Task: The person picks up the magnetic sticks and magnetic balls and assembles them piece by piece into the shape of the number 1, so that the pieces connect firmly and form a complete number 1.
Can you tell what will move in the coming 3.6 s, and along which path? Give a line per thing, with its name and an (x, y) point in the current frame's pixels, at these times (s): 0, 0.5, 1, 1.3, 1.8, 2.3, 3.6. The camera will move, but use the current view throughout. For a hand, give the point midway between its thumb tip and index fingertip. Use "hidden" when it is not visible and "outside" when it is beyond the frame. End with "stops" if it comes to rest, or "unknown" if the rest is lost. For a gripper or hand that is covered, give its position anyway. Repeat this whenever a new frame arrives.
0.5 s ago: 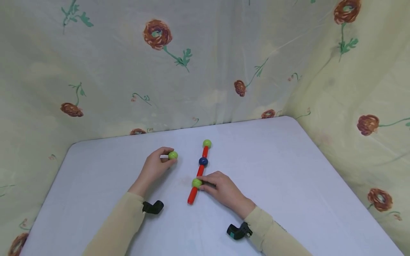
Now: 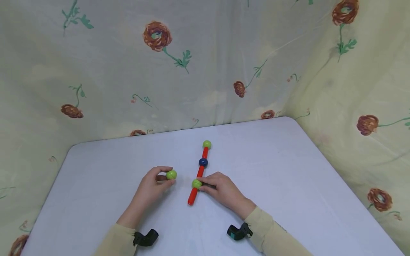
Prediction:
green magnetic ball: (172, 174) (176, 193) (181, 205) (183, 207) (186, 209) (188, 209) (181, 222)
chain of red magnetic sticks with green and blue balls: (201, 172) (200, 172) (201, 171) (201, 172) (201, 172) (201, 172) (186, 180)
left hand: (180, 173) (184, 191) (188, 201) (189, 204) (193, 206) (195, 207) (188, 217)
right hand: (203, 181) (203, 181) (203, 181) (203, 181) (203, 181) (203, 181) (194, 166)

